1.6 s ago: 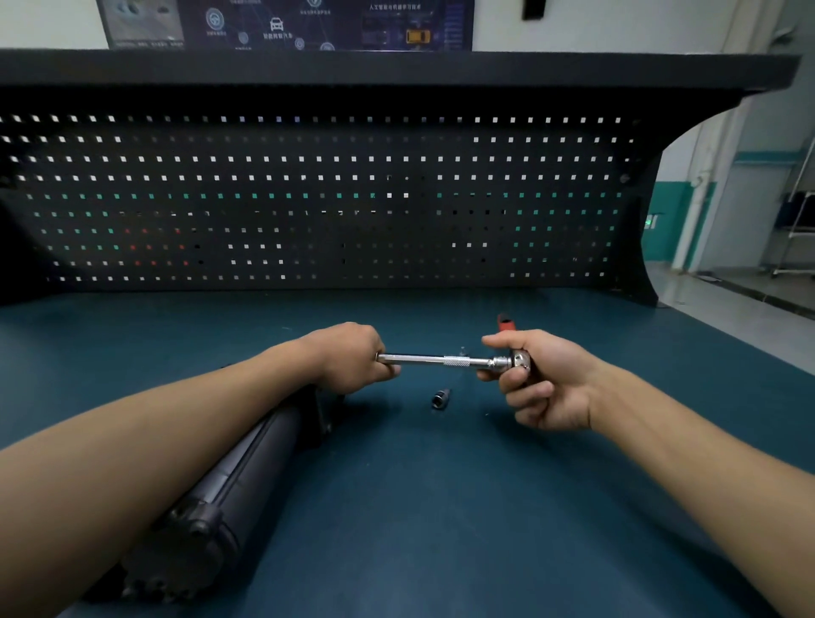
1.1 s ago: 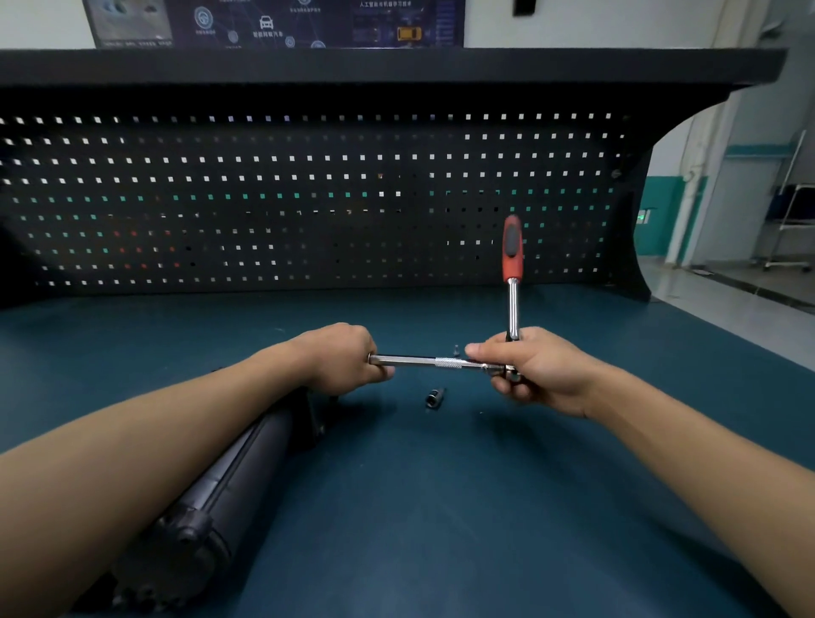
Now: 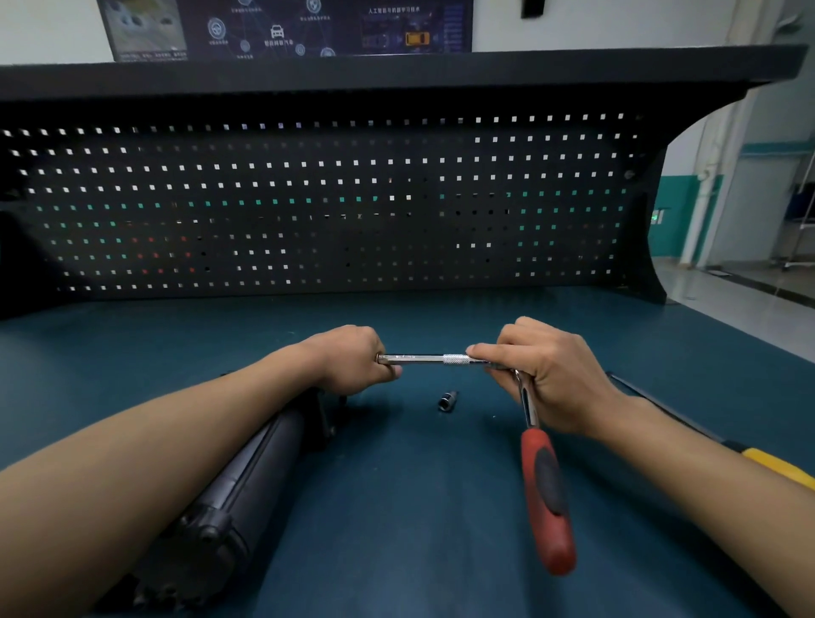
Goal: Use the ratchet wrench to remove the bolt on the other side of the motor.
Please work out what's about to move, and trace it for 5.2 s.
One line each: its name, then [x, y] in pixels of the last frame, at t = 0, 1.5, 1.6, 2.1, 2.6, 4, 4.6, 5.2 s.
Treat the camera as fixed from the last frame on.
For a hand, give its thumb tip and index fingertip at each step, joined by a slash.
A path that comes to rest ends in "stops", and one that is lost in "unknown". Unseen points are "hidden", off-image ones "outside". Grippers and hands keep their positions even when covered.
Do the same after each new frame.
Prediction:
red-handled ratchet wrench with extension bar: [522, 376] [519, 374] [521, 350] [517, 360] [520, 378] [523, 357] [530, 370] [517, 369]
right hand: [489, 362]/[468, 350] [473, 355]/[471, 359] [473, 353]/[471, 353] [477, 358]/[470, 346] [474, 374]/[472, 360] [481, 324]/[473, 367] [498, 339]/[514, 365] [470, 380]/[486, 365]

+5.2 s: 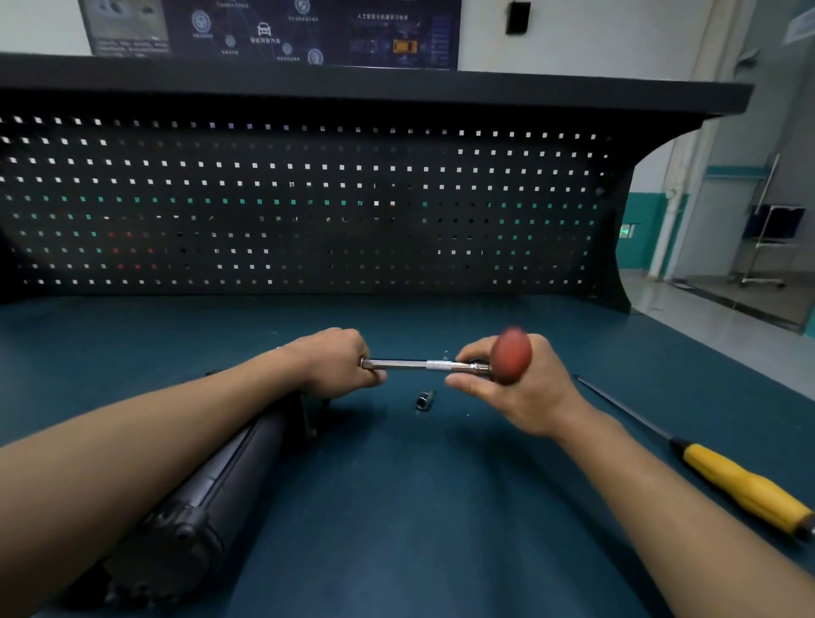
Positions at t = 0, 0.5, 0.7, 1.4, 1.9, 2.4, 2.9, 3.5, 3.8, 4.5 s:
red-handled ratchet wrench with extension bar: [490, 370] [500, 367] [500, 372] [493, 370] [496, 365] [502, 350] [498, 360] [484, 369] [498, 370] [497, 385]
right hand: [447, 379]/[462, 365] [454, 380]/[458, 343] [448, 375]/[452, 359] [471, 313]/[463, 368] [476, 322]/[492, 362] [461, 337]/[470, 359] [453, 349]/[472, 365] [454, 322]/[450, 366] [475, 321]/[485, 371] [459, 358]/[470, 377]

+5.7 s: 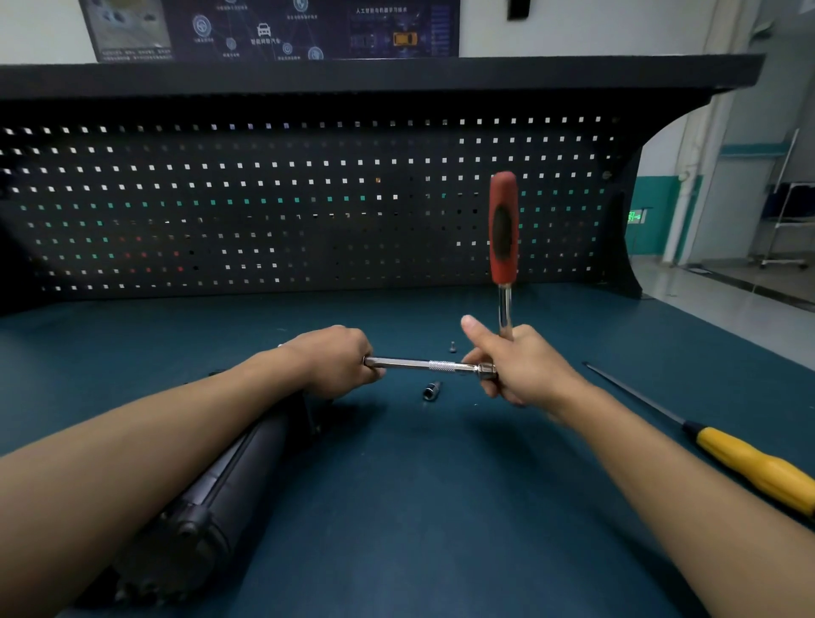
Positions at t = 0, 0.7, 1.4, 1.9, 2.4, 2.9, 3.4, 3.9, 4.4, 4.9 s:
red-handled ratchet wrench with extension bar: [492, 371] [503, 360] [504, 359] [503, 356] [507, 350] [502, 360] [500, 376] [502, 360] [504, 355] [496, 374]
right hand: [463, 314]/[465, 370] [467, 321]/[479, 363] [451, 358]/[457, 370] [455, 359]/[451, 334] [454, 340]/[463, 370] [474, 326]/[478, 365] [462, 359]/[452, 370] [456, 362]/[442, 350] [453, 350]/[462, 371] [466, 325]/[456, 366]

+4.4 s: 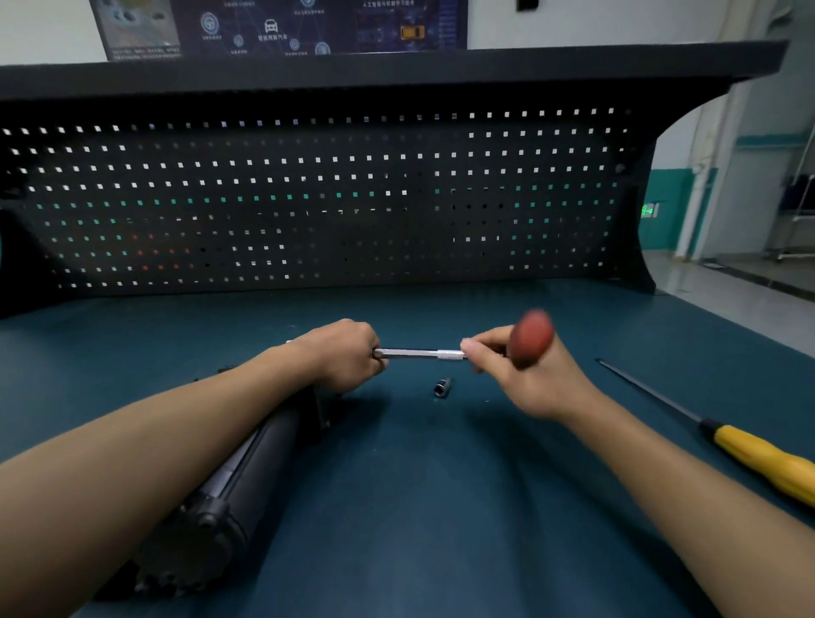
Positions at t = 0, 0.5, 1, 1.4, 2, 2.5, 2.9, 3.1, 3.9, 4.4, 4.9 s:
red-handled ratchet wrench with extension bar: [516, 352] [508, 370] [508, 361] [508, 356] [507, 354] [491, 352] [503, 370] [505, 364] [502, 359] [508, 365] [506, 352]
right hand: [464, 346]/[473, 368] [478, 321]/[468, 363] [472, 335]/[478, 360] [470, 338]/[477, 359] [455, 360]/[458, 357] [449, 355]/[462, 361] [474, 307]/[463, 362] [475, 313]/[466, 358] [465, 341]/[469, 347] [461, 379]/[457, 368] [468, 359]/[454, 344]

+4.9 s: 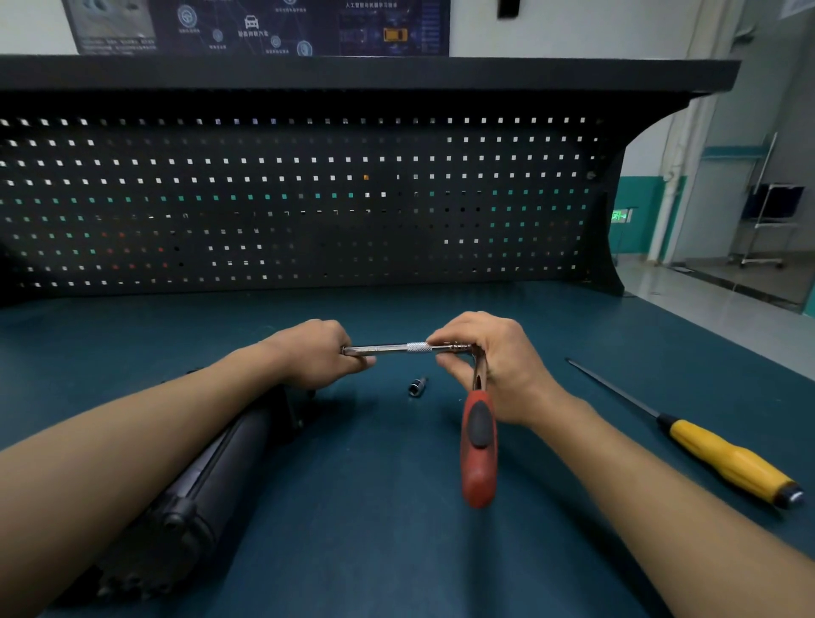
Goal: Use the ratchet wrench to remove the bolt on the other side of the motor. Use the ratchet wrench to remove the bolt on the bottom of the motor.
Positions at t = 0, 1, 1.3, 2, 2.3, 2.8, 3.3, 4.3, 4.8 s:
red-handled ratchet wrench with extension bar: [478, 352] [477, 354] [478, 359] [489, 358] [500, 355] [525, 360] [563, 357] [538, 367] [476, 396]
small metal bolt: hidden hidden hidden [316, 347] [330, 339] [360, 324] [385, 332] [423, 343] [423, 343]
left hand: [374, 356]/[329, 367] [373, 356]/[328, 366] [360, 377]/[340, 367] [311, 334]/[314, 358] [323, 331]/[329, 343] [354, 323]/[359, 324] [382, 315]/[380, 309] [337, 340]/[342, 338] [316, 357]/[335, 386]
right hand: [440, 358]/[427, 344] [446, 326]/[438, 349] [445, 345]/[443, 353] [459, 350]/[452, 346] [473, 347]/[466, 343] [501, 348]/[491, 344] [541, 344]/[542, 341] [509, 357]/[504, 355] [434, 401]/[425, 395]

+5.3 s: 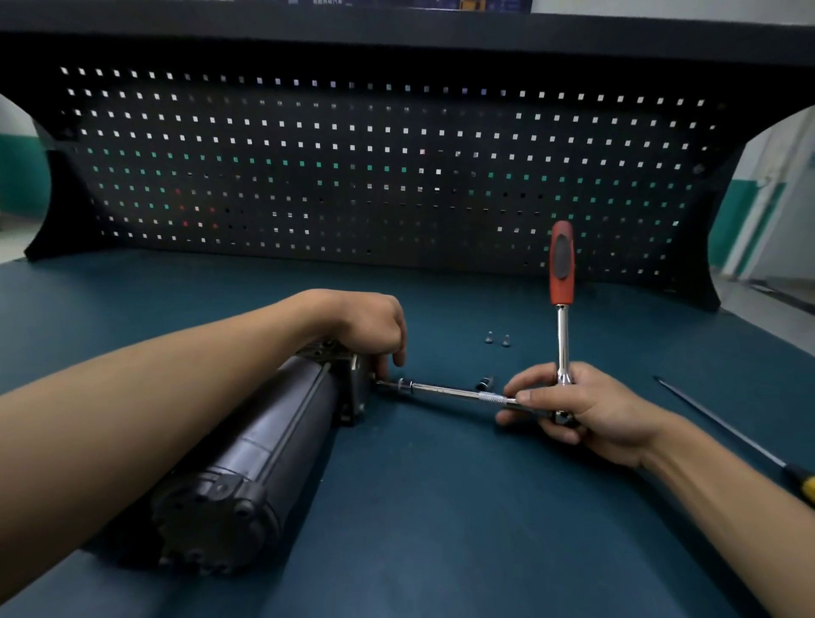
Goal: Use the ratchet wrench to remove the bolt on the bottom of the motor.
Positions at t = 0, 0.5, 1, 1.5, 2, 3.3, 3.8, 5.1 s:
red-handled ratchet wrench with extension bar: [563, 408] [561, 406] [558, 402] [545, 392] [546, 397] [554, 399] [553, 407] [556, 382]
left hand: [383, 338]/[400, 366] [389, 344]/[398, 366] [403, 353]/[397, 366] [430, 373]/[416, 380] [418, 378]/[414, 380] [429, 389]/[424, 382] stops
right hand: [518, 407]/[507, 399] [516, 397]/[504, 390] [514, 377]/[506, 383] [517, 349]/[531, 383] [502, 332]/[518, 350] [515, 405]/[503, 388] [512, 379]/[517, 376] [497, 389]/[505, 377]

